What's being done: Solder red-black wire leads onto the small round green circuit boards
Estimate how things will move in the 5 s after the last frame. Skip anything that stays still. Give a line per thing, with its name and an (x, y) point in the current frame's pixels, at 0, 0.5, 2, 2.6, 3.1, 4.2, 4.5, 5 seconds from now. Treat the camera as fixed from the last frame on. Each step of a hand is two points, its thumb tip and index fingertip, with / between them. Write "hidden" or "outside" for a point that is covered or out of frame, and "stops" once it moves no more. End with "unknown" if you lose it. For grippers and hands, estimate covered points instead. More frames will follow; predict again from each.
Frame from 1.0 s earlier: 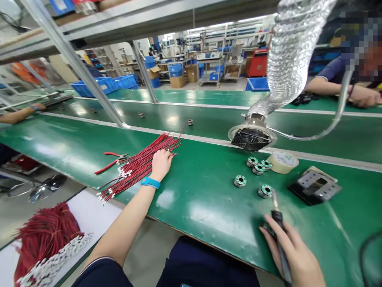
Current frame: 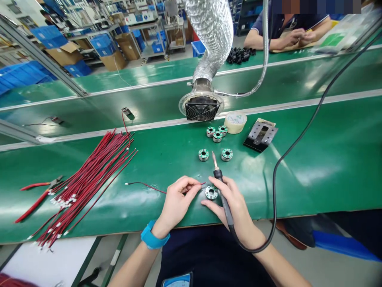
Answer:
soldering iron: (224, 199) (222, 201) (281, 214) (284, 214) (246, 185) (231, 165) (230, 174) (227, 191)
round green circuit board: (211, 192) (215, 188) (229, 181) (234, 182) (241, 182) (149, 115) stops
round green circuit board: (227, 155) (227, 155) (227, 155) (227, 155) (227, 155) (222, 160) (219, 168) (215, 181)
red-black wire lead: (162, 191) (170, 191) (179, 188) (182, 187) (185, 185) (149, 117) (139, 133) (139, 133)
left hand: (200, 185)/(200, 189) (204, 188)/(204, 194) (207, 191)/(208, 196) (206, 191)/(208, 197) (207, 190)/(208, 195) (162, 124)/(158, 120) (126, 160)/(126, 164) (121, 162)/(126, 163)
right hand: (207, 198)/(209, 178) (205, 196)/(209, 176) (245, 196)/(235, 197) (252, 194)/(241, 192) (237, 172)/(231, 160) (223, 167)/(220, 152) (219, 174)/(217, 157) (214, 183)/(212, 170)

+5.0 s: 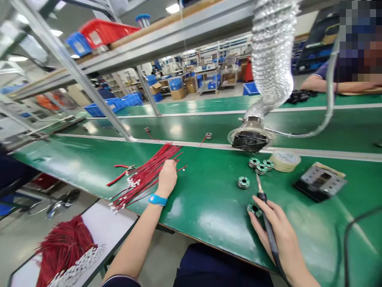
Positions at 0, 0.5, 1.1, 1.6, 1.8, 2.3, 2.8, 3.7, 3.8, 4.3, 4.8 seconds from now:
soldering iron: (269, 226) (267, 233) (270, 234) outside outside outside outside outside outside outside (340, 285)
round green circuit board: (254, 210) (252, 218) stops
red-black wire lead: (176, 162) (193, 210) (192, 216) (187, 216) (190, 213) (189, 213) (189, 213) (189, 210) stops
left hand: (175, 165)/(177, 168) (243, 211)/(246, 213) (247, 211)/(247, 218) (253, 218)/(247, 222) (252, 217)/(249, 222) (251, 216)/(249, 222) (251, 217)/(248, 222) (249, 216)/(248, 221) (249, 216)/(248, 221) stops
right hand: (254, 212)/(253, 197) (250, 222)/(253, 203) (250, 223)/(258, 203) (313, 251)/(294, 245) (313, 253)/(293, 248) (300, 250)/(282, 244) (309, 251)/(291, 244) (303, 250)/(286, 243) (301, 248)/(283, 242) (306, 251)/(289, 244) (305, 246)/(291, 236)

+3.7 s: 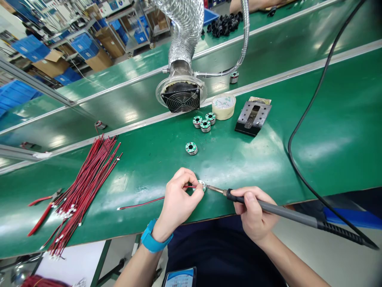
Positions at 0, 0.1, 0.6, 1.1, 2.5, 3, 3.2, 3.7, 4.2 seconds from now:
soldering iron: (279, 210) (278, 210) (281, 211) (270, 208) hidden hidden hidden (206, 148) (214, 155)
round green circuit board: (191, 148) (191, 148) (191, 148) (191, 148) hidden hidden hidden (200, 144) (202, 143)
round green circuit board: (202, 186) (202, 186) (203, 186) (201, 188) hidden (128, 104) stops
round green circuit board: (234, 77) (234, 77) (234, 77) (234, 77) hidden hidden hidden (153, 109) (203, 140)
red-black wire lead: (157, 199) (157, 198) (156, 198) (154, 201) (111, 118) (97, 121) stops
left hand: (200, 184)/(199, 191) (200, 184)/(199, 190) (200, 184)/(198, 191) (198, 184)/(197, 190) (148, 101)/(149, 97) (181, 96)/(180, 94) unknown
right hand: (244, 192)/(232, 193) (242, 192)/(230, 194) (247, 192)/(234, 194) (246, 188)/(234, 185) unknown

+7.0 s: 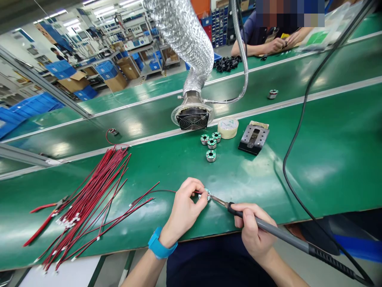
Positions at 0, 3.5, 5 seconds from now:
soldering iron: (275, 230) (260, 175) (277, 226)
round green circuit board: (206, 195) (123, 133) (123, 133)
round green circuit board: (273, 94) (236, 160) (204, 195)
red-black wire lead: (164, 191) (122, 143) (122, 143)
left hand: (205, 192)/(205, 198) (155, 168)/(157, 170) (204, 190)/(203, 197)
right hand: (244, 209)/(232, 208) (232, 174)/(228, 157) (238, 198)/(230, 194)

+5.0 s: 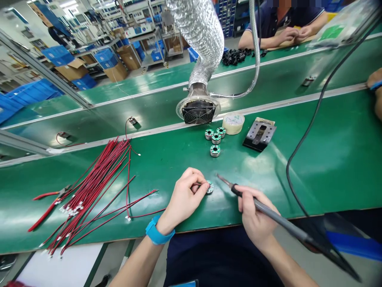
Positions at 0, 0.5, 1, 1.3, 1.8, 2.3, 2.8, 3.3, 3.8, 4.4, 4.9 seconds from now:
soldering iron: (281, 220) (284, 226) (282, 224) (286, 223) (285, 220) (284, 218) (288, 220) (256, 211) (220, 168) (220, 173) (222, 177)
round green circuit board: (215, 151) (215, 151) (215, 151) (215, 151) (215, 151) (215, 151) (215, 151) (215, 151) (215, 151) (215, 151) (213, 166)
round green circuit board: (209, 188) (215, 186) (216, 185) (217, 185) (216, 184) (217, 184) (219, 184) (216, 185) (143, 116) (132, 128) (132, 128)
red-black wire lead: (160, 211) (165, 207) (167, 206) (168, 205) (168, 203) (170, 202) (172, 202) (167, 205) (143, 161) (139, 150) (139, 150)
red-black wire lead: (129, 179) (129, 179) (129, 179) (129, 179) (129, 179) (129, 179) (129, 179) (129, 179) (129, 179) (150, 165) (83, 129)
left hand: (208, 184)/(207, 190) (209, 185)/(209, 189) (209, 185)/(209, 189) (209, 185)/(208, 189) (209, 185)/(208, 189) (209, 184)/(209, 190) (208, 184)/(208, 189) (212, 191)/(213, 180) (165, 124)/(162, 128) (147, 149)/(140, 153) (134, 132)/(137, 133)
right hand: (242, 193)/(234, 189) (246, 199)/(236, 200) (245, 197)/(234, 198) (249, 198)/(237, 198) (246, 195)/(236, 195) (247, 194)/(236, 195) (250, 194)/(238, 192) (232, 183)/(225, 175) (220, 160)/(202, 152) (214, 167)/(203, 158) (212, 169)/(204, 159)

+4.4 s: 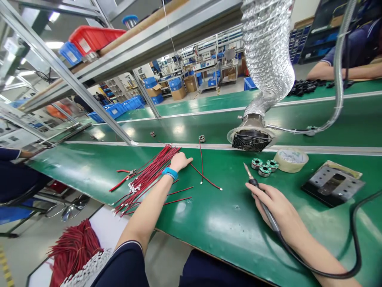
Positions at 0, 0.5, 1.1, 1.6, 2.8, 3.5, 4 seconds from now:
soldering iron: (266, 209) (267, 214) (277, 248) (284, 252) outside outside outside
round green circuit board: (264, 170) (256, 198) (258, 225) (259, 226) (261, 227) stops
red-black wire lead: (202, 175) (182, 142) (241, 215) (211, 197) (220, 215) stops
left hand: (192, 159)/(186, 161) (189, 143)/(190, 144) (235, 213)/(233, 217) (231, 190)/(231, 189) (259, 224)/(262, 230) stops
right hand: (259, 199)/(247, 185) (256, 200)/(249, 186) (255, 229)/(260, 208) (261, 232)/(262, 210) (325, 279)/(296, 262) (334, 275)/(309, 262) (325, 267)/(304, 256)

